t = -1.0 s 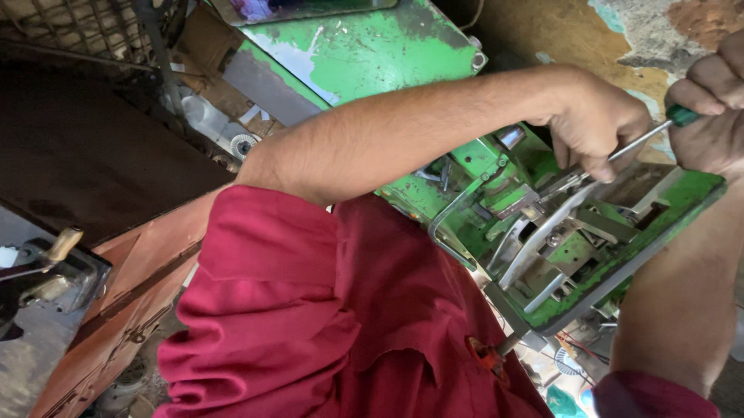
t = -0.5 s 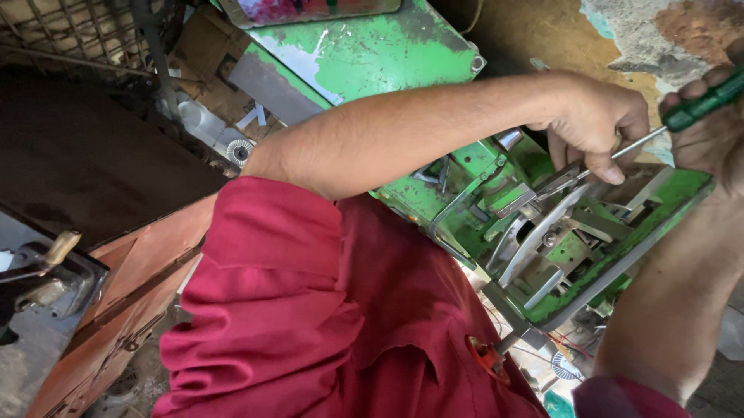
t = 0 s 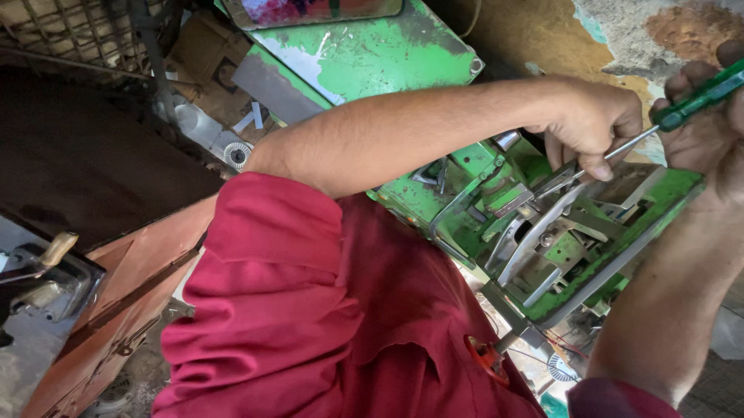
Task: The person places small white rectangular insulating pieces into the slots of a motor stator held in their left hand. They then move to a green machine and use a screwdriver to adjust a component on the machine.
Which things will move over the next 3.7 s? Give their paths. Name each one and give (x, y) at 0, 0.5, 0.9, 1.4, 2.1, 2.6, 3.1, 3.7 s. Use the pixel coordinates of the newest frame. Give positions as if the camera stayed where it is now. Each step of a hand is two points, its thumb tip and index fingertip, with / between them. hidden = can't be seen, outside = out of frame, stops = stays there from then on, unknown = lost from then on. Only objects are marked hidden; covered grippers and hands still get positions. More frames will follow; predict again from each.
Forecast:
green-handled screwdriver: (651, 131) (655, 134) (666, 135) (652, 138) outside (658, 272) (593, 281) (593, 278)
left hand: (608, 178)/(610, 167) (608, 186)/(604, 162) (590, 190)/(621, 164) (539, 201)/(563, 187) (549, 192)/(567, 194) (576, 186)/(577, 198) (592, 177)/(586, 201) (581, 185)/(586, 203)
right hand: (733, 104)/(725, 89) (737, 105)/(728, 89) (735, 108)/outside (743, 109)/outside (683, 229)/(667, 218) (554, 206)/(561, 200) (555, 205)/(558, 209) (561, 199)/(565, 204)

